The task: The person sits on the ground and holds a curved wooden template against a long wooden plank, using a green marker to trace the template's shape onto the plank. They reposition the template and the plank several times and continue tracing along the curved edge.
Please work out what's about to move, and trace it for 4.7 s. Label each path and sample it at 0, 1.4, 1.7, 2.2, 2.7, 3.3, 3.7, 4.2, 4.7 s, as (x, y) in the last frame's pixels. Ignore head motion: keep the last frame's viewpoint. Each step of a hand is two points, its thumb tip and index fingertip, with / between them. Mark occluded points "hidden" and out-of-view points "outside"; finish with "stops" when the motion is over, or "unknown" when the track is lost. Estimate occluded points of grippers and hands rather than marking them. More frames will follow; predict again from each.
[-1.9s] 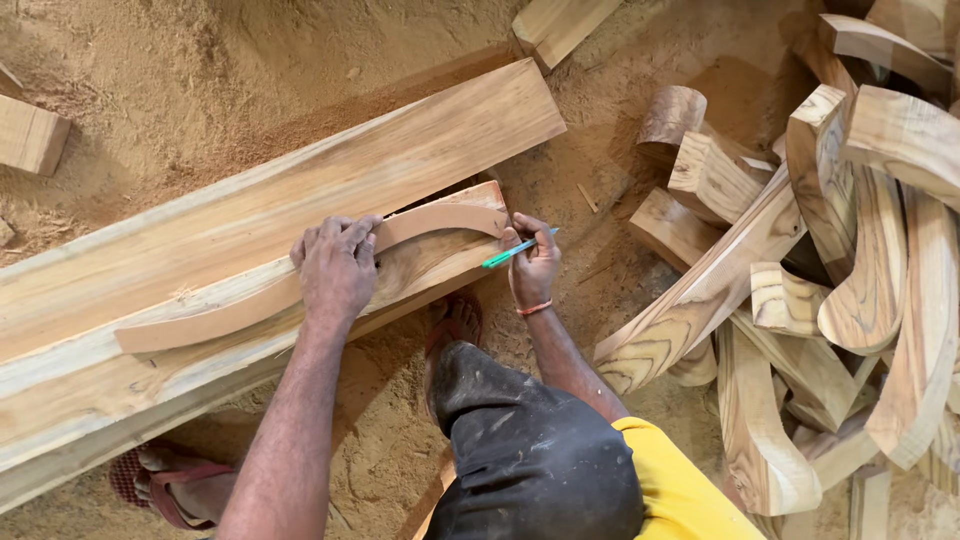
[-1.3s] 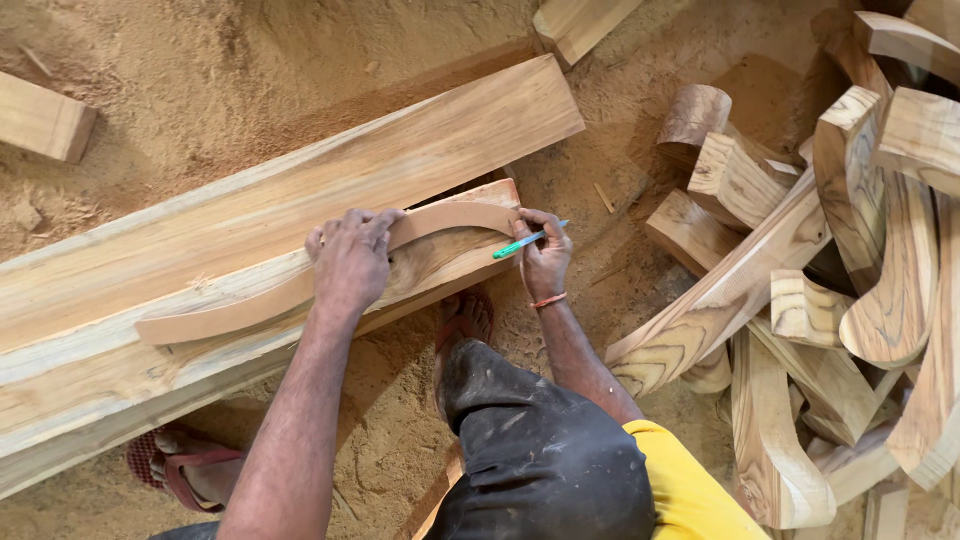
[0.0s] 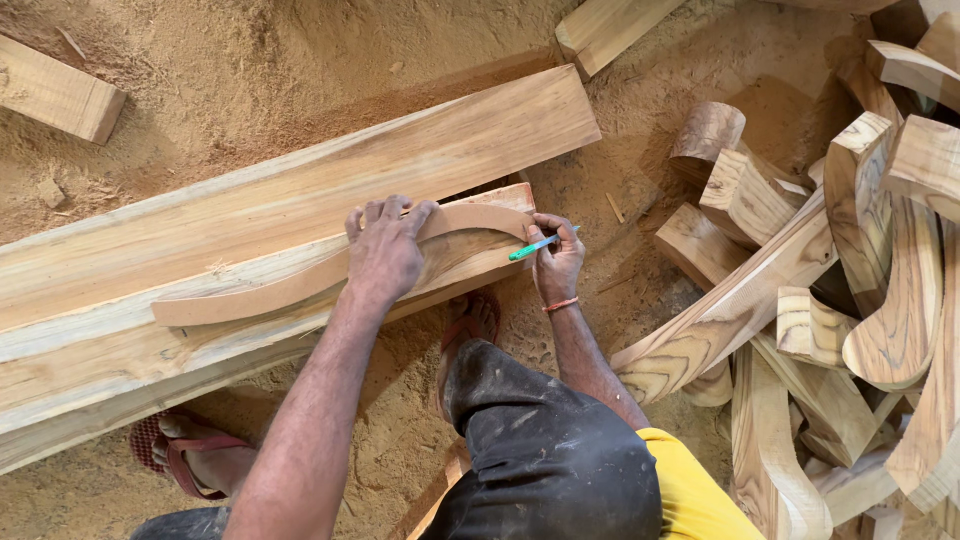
curved wooden template: (345, 264) (364, 222) (363, 221) (360, 220) (351, 226) (341, 232) (292, 260) (292, 263) (306, 262)
green-capped marker pen: (542, 243) (529, 221) (527, 222) (523, 222) (518, 226) (514, 230) (493, 247) (513, 240) (499, 240)
left hand: (446, 253)/(431, 211) (430, 206)/(416, 183) (413, 213)/(410, 181) (410, 217)/(408, 187) (407, 221)/(406, 185) (403, 215)/(401, 192) (398, 236)/(381, 202) (405, 238)/(383, 205) (418, 237)/(399, 205)
right hand: (529, 219)/(533, 210) (519, 201)/(525, 192) (518, 203)/(523, 195) (515, 202)/(519, 196) (509, 205)/(514, 199) (503, 207)/(508, 200) (484, 221)/(490, 210) (496, 212)/(502, 203) (479, 222)/(488, 217)

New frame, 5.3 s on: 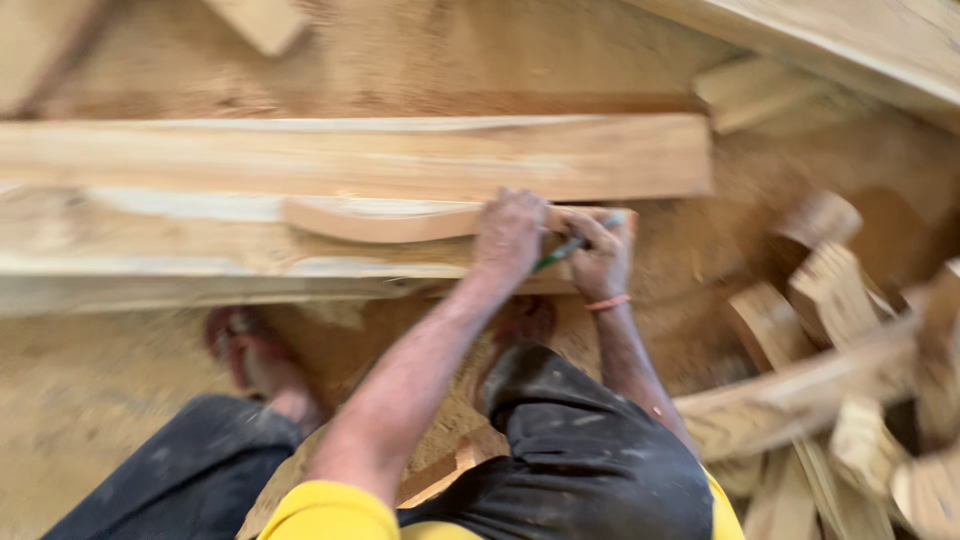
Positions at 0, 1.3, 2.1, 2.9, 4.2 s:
curved wooden template: (450, 224) (407, 240) (287, 231) (264, 251) (315, 252)
green-capped marker pen: (576, 243) (554, 254) (80, 128) (48, 166) (178, 212)
left hand: (546, 229)/(539, 210) (392, 245)/(286, 216) (290, 215)/(203, 194) (258, 232)/(185, 200) (328, 260)/(217, 222)
right hand: (577, 236)/(567, 217) (539, 241)/(542, 230) (84, 191)/(113, 187) (70, 217)/(101, 210) (129, 226)/(132, 222)

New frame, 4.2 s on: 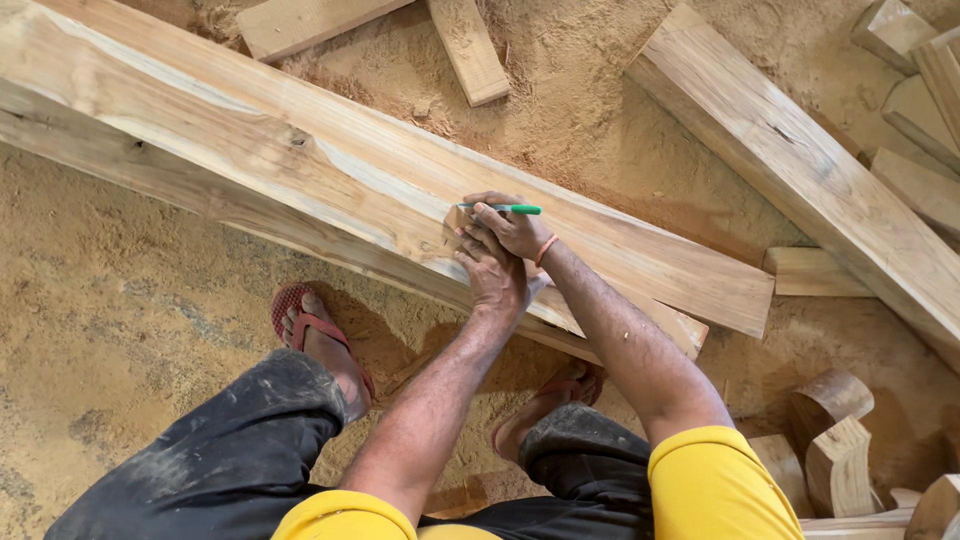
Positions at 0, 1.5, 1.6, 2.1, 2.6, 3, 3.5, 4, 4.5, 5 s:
curved wooden template: (543, 270) (581, 302) (579, 304) (556, 284) (562, 293) (580, 295) (603, 306) (644, 317) (631, 294) (629, 298)
green-capped marker pen: (501, 208) (552, 362) (502, 354) (428, 269) (466, 270) (615, 346) (693, 374) (703, 363) (707, 371) (711, 367)
left hand: (543, 279)/(487, 221) (557, 299)/(495, 239) (544, 301)/(502, 228) (501, 260)/(491, 200) (529, 288)/(495, 214) (562, 295)/(514, 217) (587, 306)/(538, 232) (622, 289)/(668, 297) (627, 307)/(686, 317) (639, 312)/(690, 321)
right hand: (471, 205)/(459, 201) (539, 357)/(530, 355) (493, 336)/(483, 321) (435, 262)/(433, 233) (472, 317)/(470, 306) (599, 339)/(589, 323) (674, 359)/(669, 348) (693, 362)/(702, 342) (702, 355)/(697, 340) (704, 348)/(703, 343)

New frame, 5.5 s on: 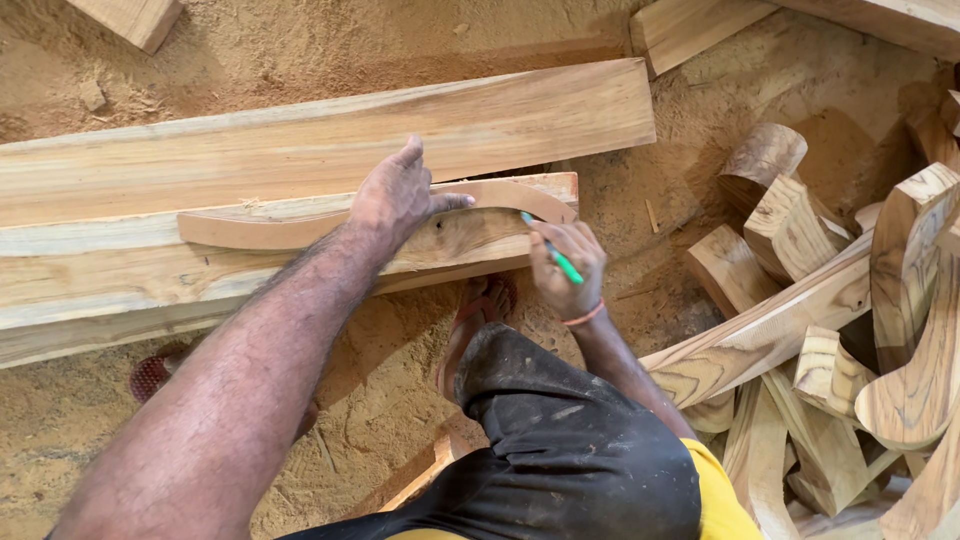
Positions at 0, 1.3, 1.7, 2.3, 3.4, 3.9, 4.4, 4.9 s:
curved wooden template: (375, 214) (370, 224) (375, 222) (373, 218) (358, 146) (358, 138) (345, 125) (333, 130)
green-capped marker pen: (552, 249) (606, 274) (596, 277) (572, 239) (439, 61) (515, 120) (526, 117) (510, 118)
left hand: (388, 224)/(470, 197) (400, 213)/(474, 201) (403, 217)/(475, 200) (381, 229)/(468, 200) (446, 191)/(450, 146) (449, 171)/(444, 107) (120, 128)/(124, 141) (145, 144)/(146, 154)
right hand: (534, 228)/(532, 222) (597, 260)/(597, 251) (589, 259)/(588, 248) (559, 228)/(557, 209) (415, 61)/(404, 55) (494, 142)/(493, 117) (505, 138)/(501, 115) (491, 135)/(487, 115)

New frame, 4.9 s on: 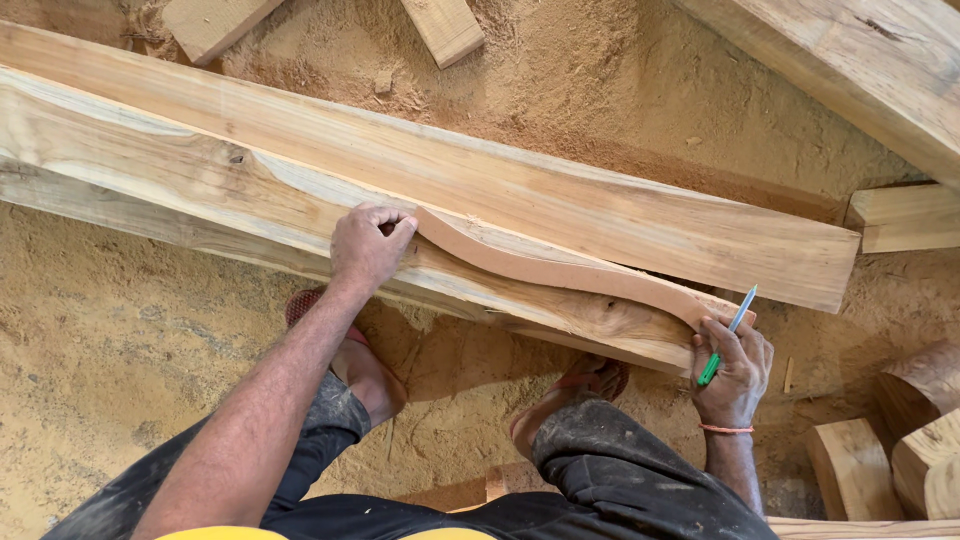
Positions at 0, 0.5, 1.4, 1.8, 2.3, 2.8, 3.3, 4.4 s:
curved wooden template: (562, 274) (573, 275) (572, 282) (560, 291) (560, 294) (563, 333) (518, 369) (551, 421)
green-capped marker pen: (727, 336) (732, 333) (732, 341) (731, 355) (735, 357) (730, 399) (704, 451) (743, 517)
left hand: (412, 223)/(406, 227) (418, 223)/(410, 228) (414, 228)/(406, 231) (407, 241)/(399, 240) (406, 245)/(399, 244) (404, 273)/(401, 277) (364, 295)/(354, 297) (561, 411)/(553, 413)
right hand: (698, 337)/(706, 322) (703, 334)/(711, 319) (703, 343)/(712, 328) (702, 354)/(711, 340) (704, 358)/(716, 342) (700, 397)/(708, 386) (673, 444)/(680, 431) (712, 513)/(717, 503)

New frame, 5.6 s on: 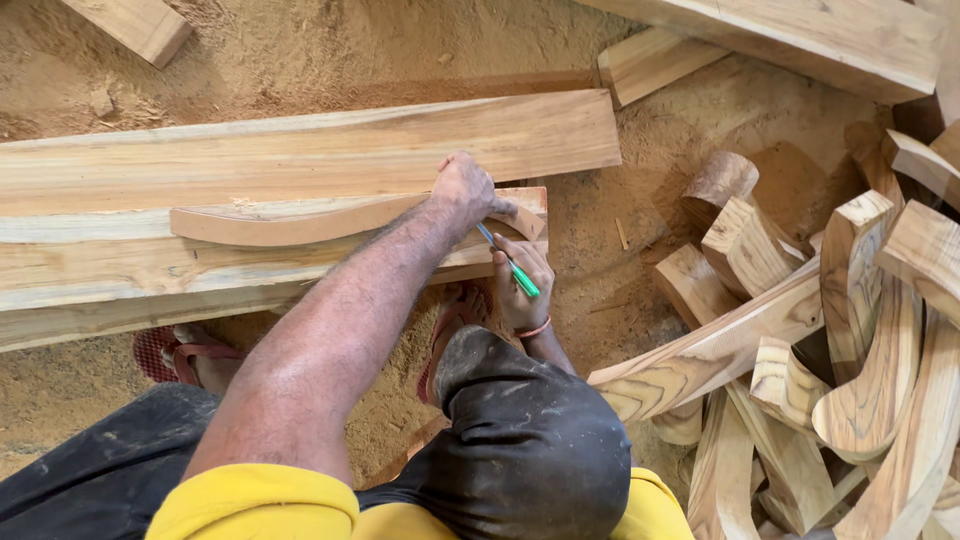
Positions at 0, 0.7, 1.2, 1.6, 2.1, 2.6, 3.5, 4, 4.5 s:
curved wooden template: (357, 220) (358, 212) (359, 212) (362, 202) (348, 121) (338, 123) (339, 137) (324, 102) (334, 94)
green-capped marker pen: (509, 261) (543, 257) (567, 258) (582, 258) (527, 79) (382, 9) (386, 35) (459, 14) (496, 45)
left hand: (467, 222)/(512, 211) (467, 211)/(516, 203) (473, 204)/(513, 203) (452, 201)/(513, 192) (458, 148)/(490, 113) (451, 142)/(447, 121) (455, 151)/(444, 136) (444, 110)/(459, 86) (449, 107)/(478, 89)
right hand: (499, 251)/(498, 236) (537, 251)/(538, 240) (561, 252)/(564, 237) (583, 247)/(572, 240) (514, 71)/(505, 78) (363, 10)/(365, 18) (360, 39)/(374, 48) (438, 11)/(441, 23) (477, 38)/(479, 50)

